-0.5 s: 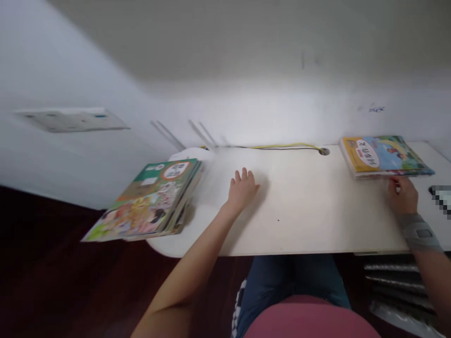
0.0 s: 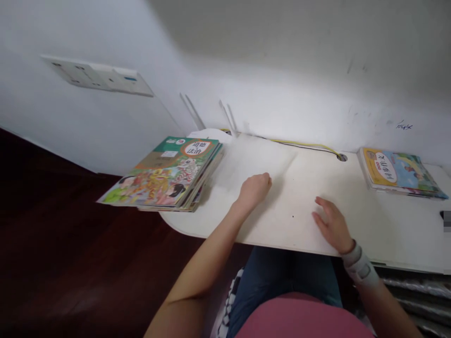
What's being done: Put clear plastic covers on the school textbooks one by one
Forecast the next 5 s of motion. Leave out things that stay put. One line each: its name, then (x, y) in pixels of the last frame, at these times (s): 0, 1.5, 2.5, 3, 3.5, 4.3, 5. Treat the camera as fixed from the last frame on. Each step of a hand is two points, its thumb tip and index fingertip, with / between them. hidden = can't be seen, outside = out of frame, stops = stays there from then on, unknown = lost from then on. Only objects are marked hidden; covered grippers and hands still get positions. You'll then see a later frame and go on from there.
green illustrated textbook: (164, 172) (168, 172) (149, 148) (293, 169) (315, 199) (281, 188) (281, 188)
clear plastic book cover: (257, 166) (262, 185) stops
left hand: (269, 180)/(269, 185) (228, 173)/(225, 163) (140, 159)/(141, 151) (277, 167)/(274, 155) (294, 192)/(296, 185) (261, 184)/(261, 175) (261, 185)/(261, 174)
right hand: (313, 215)/(312, 200) (348, 226)/(348, 212) (335, 223)/(334, 211) (336, 219)/(333, 210) (344, 216)/(338, 207) (341, 218)/(335, 211) (340, 219)/(335, 211)

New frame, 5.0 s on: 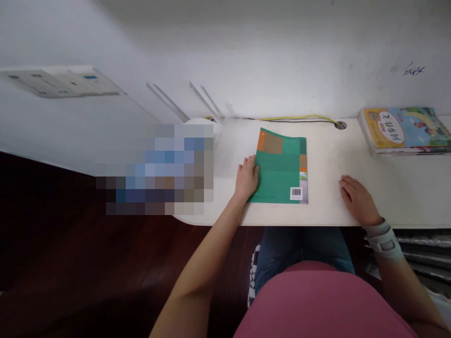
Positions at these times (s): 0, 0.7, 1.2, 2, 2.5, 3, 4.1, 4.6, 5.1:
green illustrated textbook: (280, 168) (287, 169) (289, 167) (292, 173) (296, 170) (297, 173) stops
clear plastic book cover: (262, 168) (262, 168) (268, 166) (275, 175) (279, 172) (280, 173) (287, 171) (291, 174) (297, 171)
left hand: (256, 167)/(255, 156) (330, 198)/(322, 171) (323, 205)/(321, 171) (336, 198)/(337, 185) (341, 195)/(340, 182) (336, 198)/(340, 186) (344, 194)/(339, 165) (328, 182)/(324, 160) (330, 179)/(326, 159)
right hand: (342, 190)/(336, 183) (341, 189)/(335, 182) (317, 187)/(316, 174) (346, 190)/(348, 177) (350, 190)/(352, 173) (342, 190)/(345, 178) (344, 192)/(344, 181) (348, 195)/(354, 176) (384, 185)/(387, 172)

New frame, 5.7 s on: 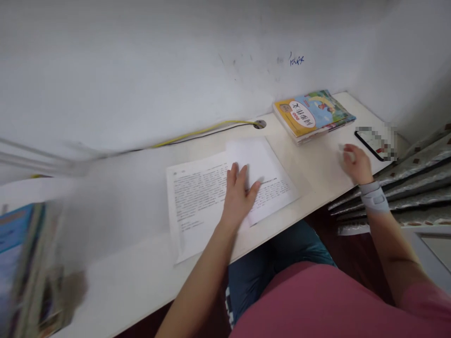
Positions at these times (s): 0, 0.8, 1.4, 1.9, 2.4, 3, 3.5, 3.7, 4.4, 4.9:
green illustrated textbook: (230, 192) (235, 192) (238, 192) (238, 191) (239, 190) (248, 185) (241, 188) (242, 189) (245, 188) (248, 187)
clear plastic book cover: (224, 195) (227, 194) (229, 194) (229, 194) (229, 194) (233, 192) (223, 197) (230, 195) stops
left hand: (259, 184)/(247, 165) (266, 193)/(259, 172) (272, 190)/(259, 169) (273, 187)/(256, 167) (273, 185)/(260, 165) (236, 180)/(220, 169) (194, 200)/(182, 189) (194, 200)/(179, 188) (191, 200)/(184, 191) (193, 200)/(190, 193)
right hand: (345, 153)/(344, 143) (291, 188)/(291, 166) (291, 189)/(291, 165) (291, 189)/(291, 165) (292, 189)/(289, 169) (295, 188)/(291, 169) (271, 203)/(268, 186) (271, 204)/(270, 186) (273, 202)/(271, 186) (274, 206)/(274, 190)

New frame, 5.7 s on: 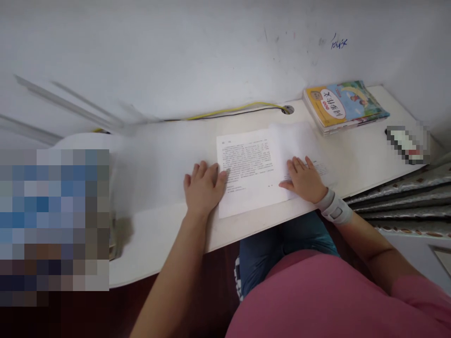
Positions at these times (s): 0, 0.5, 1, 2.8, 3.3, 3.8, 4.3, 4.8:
green illustrated textbook: (273, 170) (273, 168) (274, 169) (281, 160) (297, 158) (298, 159) (298, 159) (301, 166)
clear plastic book cover: (261, 172) (261, 172) (261, 172) (271, 171) (245, 175) (236, 175) (236, 176) (248, 175)
left hand: (223, 173)/(218, 164) (220, 173)/(217, 165) (224, 173)/(222, 167) (232, 156)/(246, 152) (278, 171)/(265, 157) (277, 174)/(265, 159) (280, 176)/(265, 159) (262, 178)/(257, 163)
right hand: (279, 184)/(288, 162) (278, 183)/(290, 161) (279, 194)/(281, 172) (325, 163)/(321, 145) (319, 173)/(318, 151) (330, 148)/(325, 149) (320, 152)/(312, 147) (275, 177)/(270, 158)

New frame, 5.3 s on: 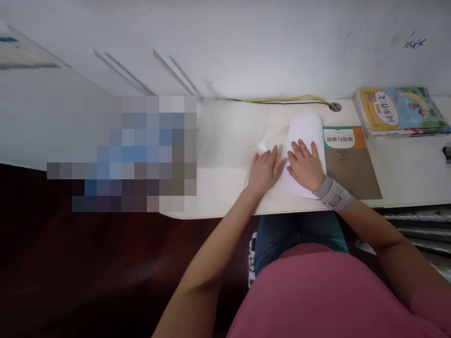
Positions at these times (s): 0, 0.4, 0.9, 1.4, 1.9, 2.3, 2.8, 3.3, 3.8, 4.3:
clear plastic book cover: (274, 155) (269, 161) (270, 161) (269, 166) (268, 172) (267, 172) (265, 171) stops
left hand: (281, 162)/(276, 148) (284, 169)/(281, 152) (288, 176)/(291, 161) (295, 161)/(292, 150) (294, 155)/(294, 144) (294, 155)/(291, 142) (281, 146)/(282, 136) (284, 146)/(286, 136) (281, 144)/(283, 133) (294, 178)/(292, 160)
right hand: (289, 165)/(285, 154) (296, 152)/(293, 136) (303, 152)/(302, 135) (305, 153)/(301, 139) (302, 143)/(303, 126) (303, 149)/(300, 128) (302, 149)/(297, 134) stops

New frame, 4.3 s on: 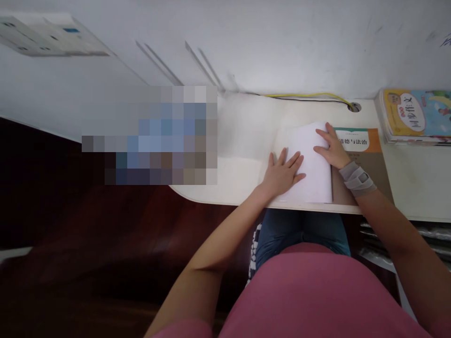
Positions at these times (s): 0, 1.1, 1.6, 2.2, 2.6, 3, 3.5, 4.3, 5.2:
green illustrated textbook: (331, 164) (329, 166) (327, 166) (327, 166) (325, 166) (312, 174) (325, 161) (327, 164) (326, 166)
clear plastic book cover: (274, 163) (273, 163) (270, 164) (271, 164) (269, 160) (272, 188) (333, 158) stops
left hand: (304, 176)/(303, 158) (300, 187)/(301, 172) (308, 184)/(307, 172) (302, 185)/(302, 172) (263, 173)/(264, 161) (262, 178)/(259, 188) (312, 166)/(309, 144) (299, 137)/(298, 139) (300, 140)/(303, 142)
right hand: (313, 149)/(313, 131) (314, 148)/(315, 133) (316, 146)/(317, 133) (310, 156)/(316, 137) (300, 207)/(314, 178) (311, 208)/(310, 188) (362, 178)/(369, 163) (378, 144)/(374, 141) (304, 127)/(303, 125)

